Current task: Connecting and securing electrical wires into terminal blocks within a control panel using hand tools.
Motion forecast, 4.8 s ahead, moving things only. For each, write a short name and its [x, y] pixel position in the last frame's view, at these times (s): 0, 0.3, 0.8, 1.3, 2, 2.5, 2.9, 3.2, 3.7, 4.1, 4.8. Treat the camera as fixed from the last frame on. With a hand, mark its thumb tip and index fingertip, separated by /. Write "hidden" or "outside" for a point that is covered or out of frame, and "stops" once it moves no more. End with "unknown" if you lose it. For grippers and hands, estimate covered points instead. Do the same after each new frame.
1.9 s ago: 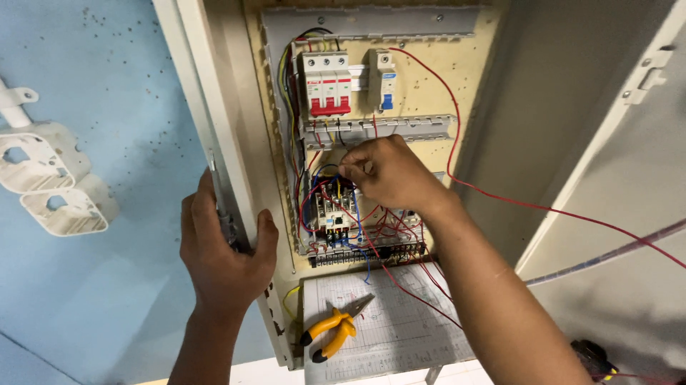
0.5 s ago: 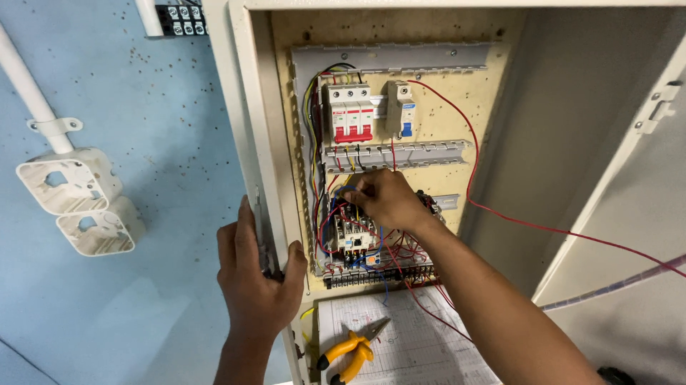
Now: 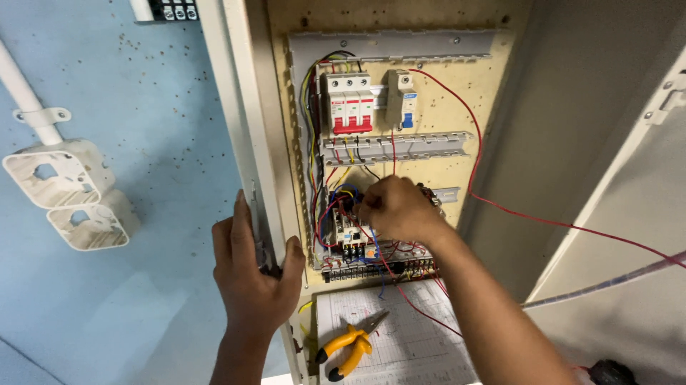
clear-handled tester screwdriver: [258, 231] [262, 230] [257, 236] [261, 228] [266, 230] [349, 287] [358, 271] [349, 264] [300, 252] [317, 217] [323, 206]
long blue wire: [349, 199] [357, 223] [350, 230] [325, 193] [362, 243] [362, 245] [366, 239] [354, 250] [309, 242] [320, 223] [334, 204]
left hand: [291, 242]/[240, 197] [294, 244]/[243, 198] [286, 244]/[237, 202] [289, 240]/[241, 201] [297, 241]/[247, 205] [365, 276]/[352, 271] [381, 266]/[375, 259] [371, 265]/[366, 265] [311, 248]/[307, 246] [317, 228]/[316, 216] [334, 206]/[329, 201]
right hand: [361, 211]/[371, 219] [367, 243]/[383, 256] [359, 262]/[357, 269] [350, 196]/[344, 194] [356, 365]/[360, 337] [386, 277]/[389, 274] [388, 279]/[383, 278] [386, 281]/[385, 293] [393, 276]/[387, 282] stops

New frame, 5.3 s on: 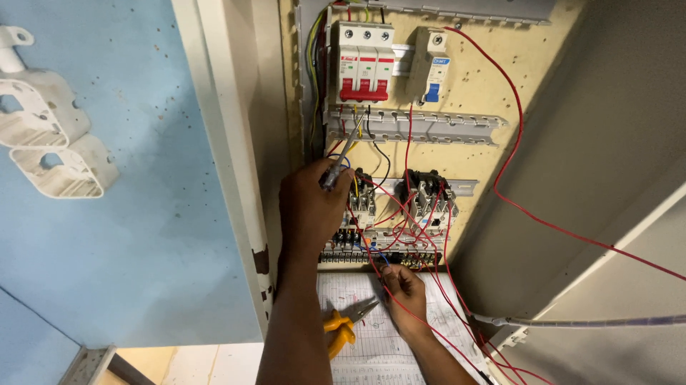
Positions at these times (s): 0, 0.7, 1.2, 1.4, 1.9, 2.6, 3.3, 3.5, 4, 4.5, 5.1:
clear-handled tester screwdriver: [340, 160] [326, 152] [322, 155] [286, 173] [313, 172] [321, 160] [319, 159] [319, 160] [284, 159] [321, 154] [300, 208]
long blue wire: [370, 249] [370, 252] [369, 254] [326, 185] [335, 175] [337, 168] [335, 174] [334, 173] [355, 250] [377, 250] [316, 195]
left hand: [348, 172]/[343, 182] [342, 170]/[323, 196] [340, 171]/[331, 194] [308, 174]/[312, 171] [317, 178]/[321, 177] [321, 181]/[328, 169] [316, 183]/[318, 162] [315, 178]/[319, 161] [291, 167]/[295, 202] [320, 176]/[322, 176] [307, 212]/[313, 203]
right hand: [388, 268]/[381, 279] [387, 269]/[380, 279] [387, 271]/[380, 278] [387, 271]/[380, 279] [387, 271]/[380, 278] [384, 270]/[379, 277] [386, 270]/[381, 282] [385, 270]/[379, 280] [365, 269]/[362, 275] [385, 270]/[379, 281] [389, 267]/[382, 276]

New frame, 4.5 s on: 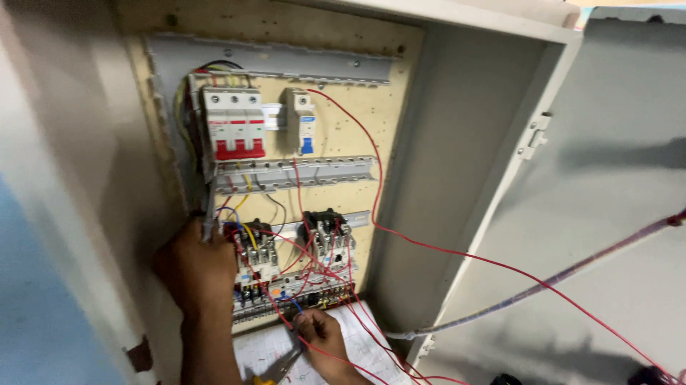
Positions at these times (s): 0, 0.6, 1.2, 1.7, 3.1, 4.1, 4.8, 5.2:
clear-handled tester screwdriver: [210, 212] [192, 274] [209, 293] [212, 294] [226, 308] [219, 315] stops
long blue wire: [285, 298] [210, 255] [215, 265] [216, 267] [218, 276] [215, 280] [217, 283] [216, 287]
left hand: [212, 234]/[215, 234] [202, 276]/[207, 265] [222, 287]/[220, 287] [216, 289]/[214, 290] [235, 320]/[220, 288] [231, 325]/[227, 295] stops
right hand: [301, 314]/[297, 327] [304, 310]/[299, 321] [312, 306]/[311, 298] [313, 301]/[307, 300] [292, 313]/[292, 296] stops

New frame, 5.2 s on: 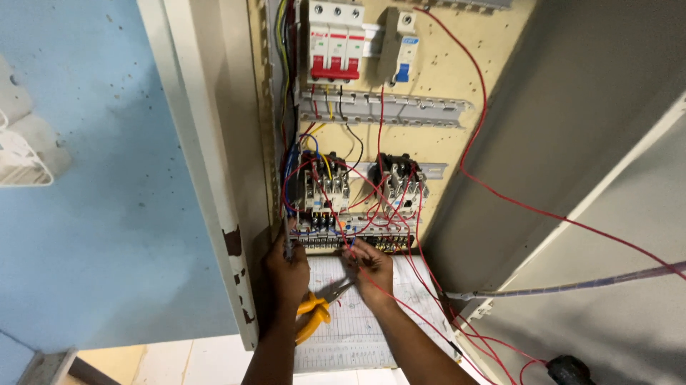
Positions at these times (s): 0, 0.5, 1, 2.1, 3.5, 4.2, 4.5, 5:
right hand: [351, 253]/[352, 239] [364, 243]/[363, 249] [375, 250]/[372, 249] [388, 242]/[385, 239] [398, 227]/[395, 221] [403, 234]/[397, 225] [410, 233]/[404, 224] [409, 232]/[406, 226]

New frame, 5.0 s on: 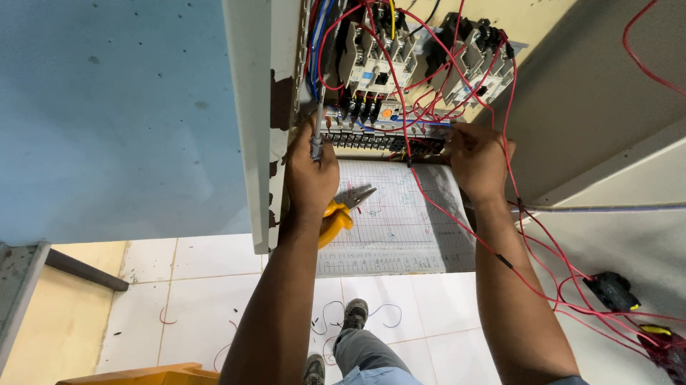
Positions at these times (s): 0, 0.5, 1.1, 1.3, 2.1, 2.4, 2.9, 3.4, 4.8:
left hand: [318, 145]/[322, 111] [324, 143]/[329, 111] [322, 139]/[332, 105] [324, 142]/[337, 112] [319, 141]/[324, 109] stops
right hand: [454, 135]/[449, 127] [451, 136]/[451, 132] [448, 134]/[449, 131] [448, 133]/[449, 131] [440, 136]/[443, 132] [444, 132]/[444, 129] [438, 140]/[436, 132] [453, 131]/[445, 132] [435, 143]/[441, 138]

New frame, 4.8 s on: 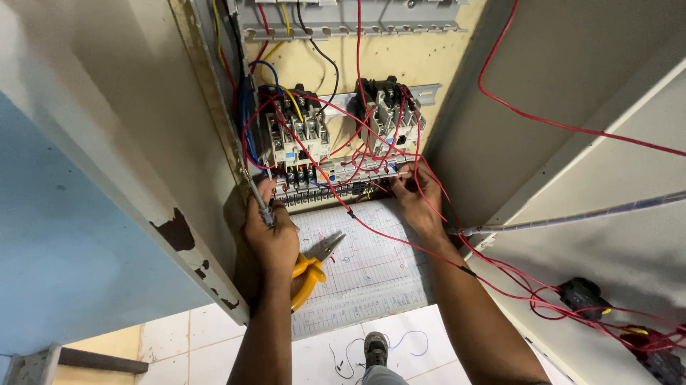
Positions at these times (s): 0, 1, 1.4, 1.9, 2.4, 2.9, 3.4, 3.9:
clear-handled tester screwdriver: [259, 201] [373, 240] [380, 218] [382, 213] [386, 212] [393, 217] [395, 224] [398, 230]
left hand: [277, 207]/[269, 182] [367, 272]/[360, 254] [384, 238]/[378, 233] [384, 230]/[382, 236] [388, 223]/[387, 225] [395, 221]/[403, 223] [392, 217]/[399, 222] [393, 229]/[398, 220]

